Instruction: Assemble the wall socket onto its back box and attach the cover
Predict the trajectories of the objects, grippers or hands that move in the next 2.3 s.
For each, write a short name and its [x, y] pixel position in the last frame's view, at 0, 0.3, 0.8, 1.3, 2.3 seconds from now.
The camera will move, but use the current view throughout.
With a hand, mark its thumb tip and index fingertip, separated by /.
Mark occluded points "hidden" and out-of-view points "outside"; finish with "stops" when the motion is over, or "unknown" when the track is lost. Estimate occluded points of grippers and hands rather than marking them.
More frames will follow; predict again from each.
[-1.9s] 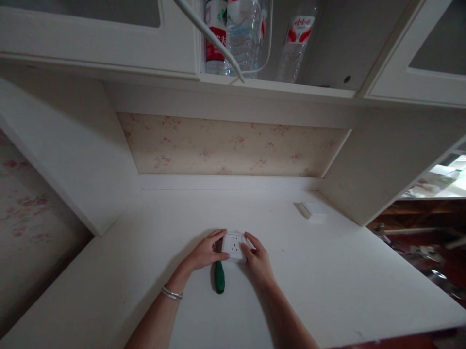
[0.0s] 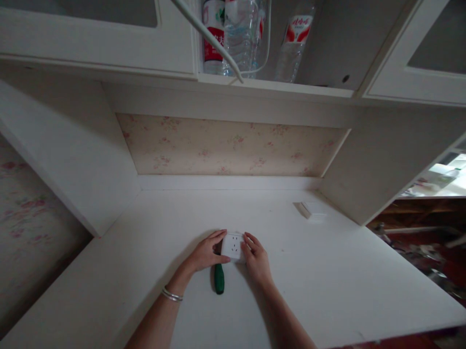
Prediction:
white wall socket with back box: [232, 245] [232, 246] [233, 247] [245, 242] [326, 229]
green-handled screwdriver: [219, 273] [219, 273] [214, 272] [199, 266] [170, 267]
left hand: [227, 261]/[228, 231] [228, 263]/[228, 231] [216, 261]/[218, 236] [205, 258]/[207, 244] [172, 254]/[170, 241]
right hand: [244, 242]/[241, 235] [244, 243]/[243, 234] [235, 253]/[247, 237] [240, 259]/[247, 234] [322, 236]/[335, 222]

